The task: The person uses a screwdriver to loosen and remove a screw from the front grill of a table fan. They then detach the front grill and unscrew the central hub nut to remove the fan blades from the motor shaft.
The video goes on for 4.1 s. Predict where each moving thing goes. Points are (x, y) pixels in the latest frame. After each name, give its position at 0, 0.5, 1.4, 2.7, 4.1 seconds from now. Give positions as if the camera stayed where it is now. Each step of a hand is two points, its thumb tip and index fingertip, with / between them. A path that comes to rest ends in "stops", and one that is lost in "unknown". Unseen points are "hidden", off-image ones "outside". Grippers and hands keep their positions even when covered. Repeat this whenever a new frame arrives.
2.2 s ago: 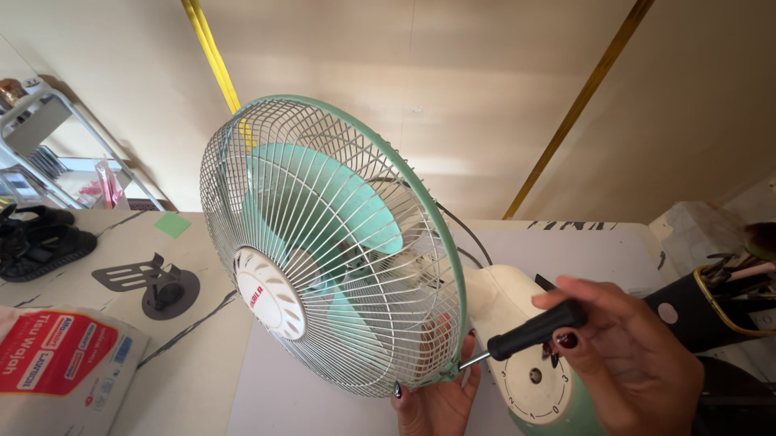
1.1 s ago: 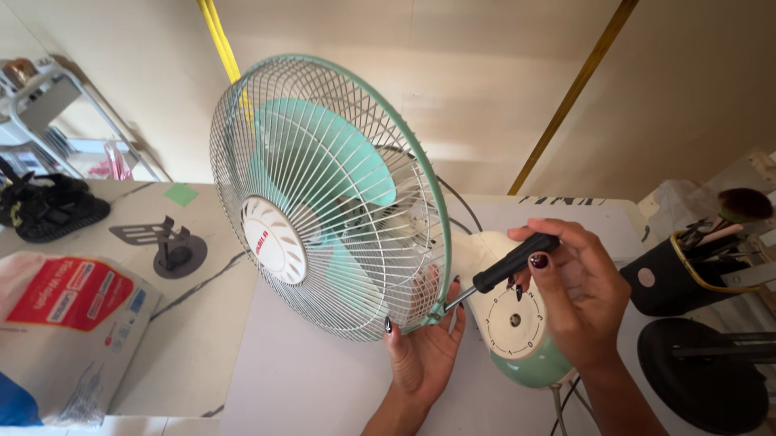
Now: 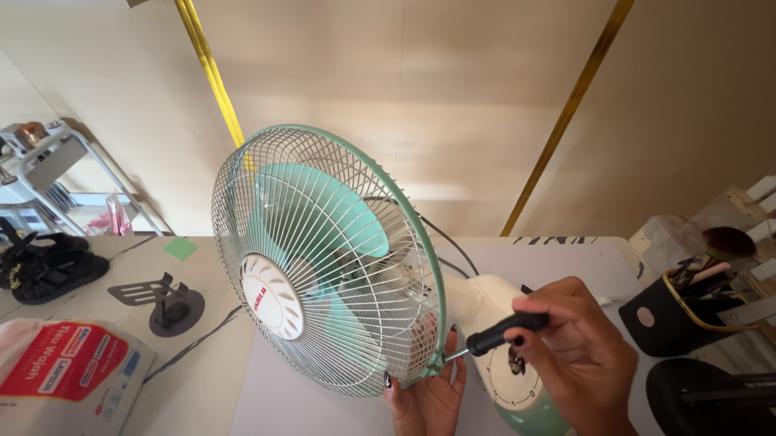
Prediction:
black-handled screwdriver: (495, 335) (494, 326) (496, 320) (499, 322) (495, 331)
right hand: (518, 329)/(524, 294) (527, 324)/(530, 276) (517, 305)/(521, 265) (534, 306)/(526, 269) (535, 320)/(517, 288)

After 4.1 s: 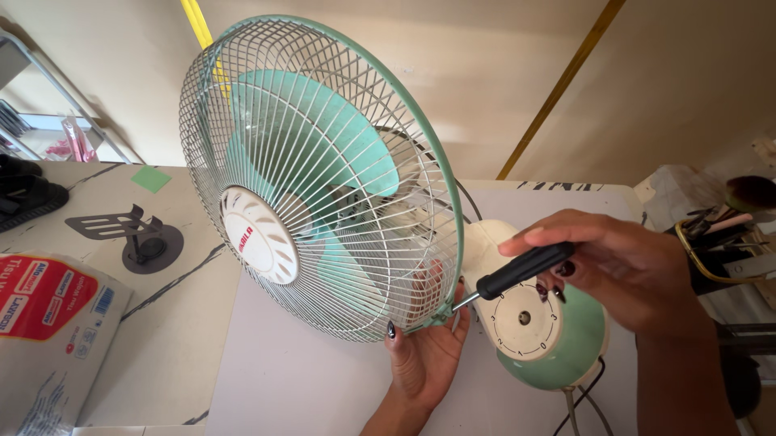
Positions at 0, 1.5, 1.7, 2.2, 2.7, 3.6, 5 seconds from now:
black-handled screwdriver: (509, 276) (520, 274) (523, 268) (531, 265) (520, 263) (502, 255) (520, 272)
right hand: (557, 266)/(541, 229) (568, 256)/(565, 227) (567, 259)/(565, 221) (585, 249)/(591, 212) (560, 246)/(567, 203) (533, 249)/(526, 187) (569, 245)/(591, 161)

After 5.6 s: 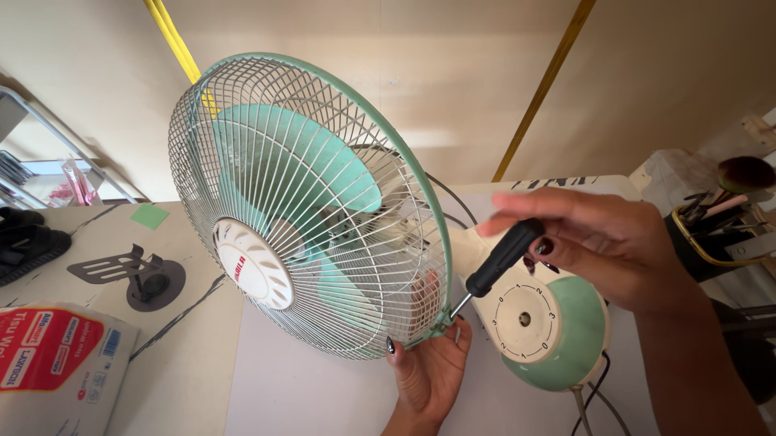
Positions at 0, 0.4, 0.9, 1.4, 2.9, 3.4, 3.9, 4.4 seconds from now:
black-handled screwdriver: (495, 268) (492, 264) (491, 262) (492, 260) (497, 269) (491, 254) (493, 251) (495, 260)
right hand: (539, 247)/(511, 209) (525, 244)/(507, 204) (526, 241)/(511, 201) (528, 234)/(513, 190) (537, 252)/(517, 206) (527, 240)/(508, 197) (519, 245)/(509, 207) (531, 250)/(497, 217)

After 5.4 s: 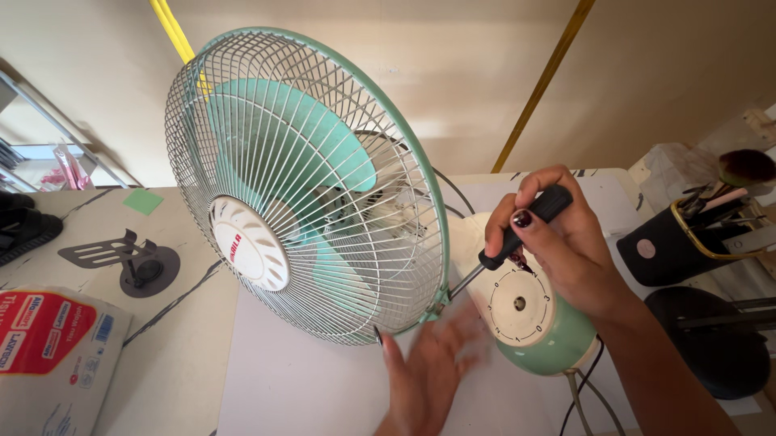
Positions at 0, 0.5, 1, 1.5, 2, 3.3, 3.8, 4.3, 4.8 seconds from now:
black-handled screwdriver: (509, 242) (499, 244) (504, 246) (499, 245) (494, 236) (504, 241) (506, 244) stops
left hand: (401, 336)/(456, 310) (463, 253)/(459, 229) (411, 291)/(451, 241) (413, 288)/(450, 242) (409, 286)/(445, 242) (427, 278)/(450, 248) stops
right hand: (522, 217)/(525, 205) (510, 233)/(512, 190) (511, 239)/(534, 177) (505, 236)/(527, 174) (509, 229)/(526, 161) (522, 226)/(534, 158) (546, 231)/(546, 153) (544, 230)/(544, 160) (526, 229)/(547, 146)

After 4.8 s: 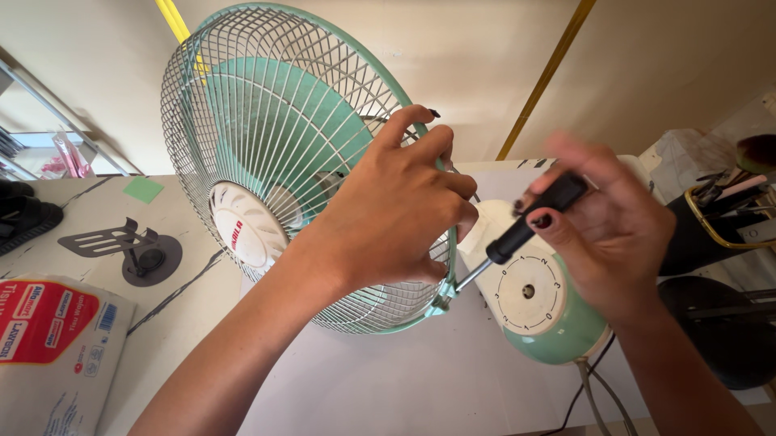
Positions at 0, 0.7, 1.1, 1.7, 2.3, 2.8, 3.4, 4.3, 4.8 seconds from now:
black-handled screwdriver: (518, 234) (509, 234) (511, 226) (508, 225) (505, 225) (509, 226) (505, 219) (512, 232) (498, 228)
left hand: (429, 270)/(453, 236) (431, 269)/(455, 235) (430, 268)/(452, 234) (430, 270)/(452, 235) (430, 265)/(449, 235) (443, 249)/(448, 234) stops
right hand: (532, 216)/(556, 131) (558, 225)/(569, 145) (536, 209)/(573, 159) (546, 209)/(547, 134) (539, 200)/(543, 148) (549, 213)/(560, 140) (523, 199)/(526, 131) (549, 225)/(536, 221) (509, 198)/(498, 198)

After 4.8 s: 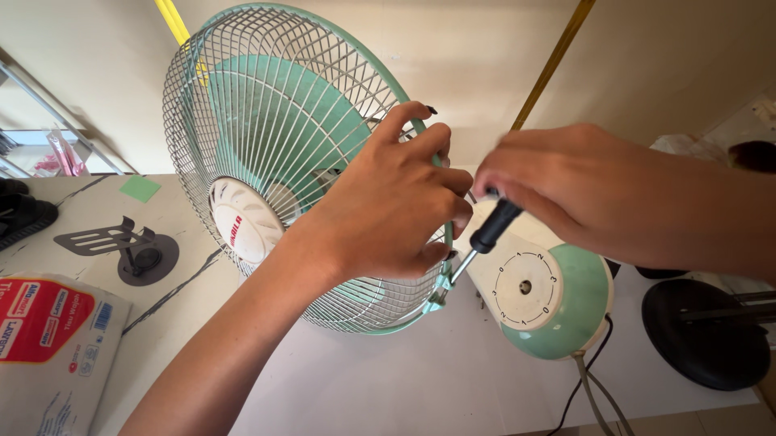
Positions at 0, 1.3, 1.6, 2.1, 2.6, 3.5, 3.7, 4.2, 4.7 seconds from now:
black-handled screwdriver: (495, 225) (492, 217) (499, 223) (489, 211) (496, 221) (656, 127) (601, 167) (536, 222) (566, 220)
small metal screw: (450, 281) (447, 281) (445, 280) (446, 279) (447, 279) hidden hidden hidden (456, 301)
right hand: (505, 196)/(495, 196) (514, 220)/(473, 196) (501, 212)/(490, 187) (505, 212)/(475, 170) (525, 226)/(479, 190) (669, 122)/(705, 65) (610, 155)/(596, 123) (526, 216)/(521, 196) (507, 340)/(500, 317)

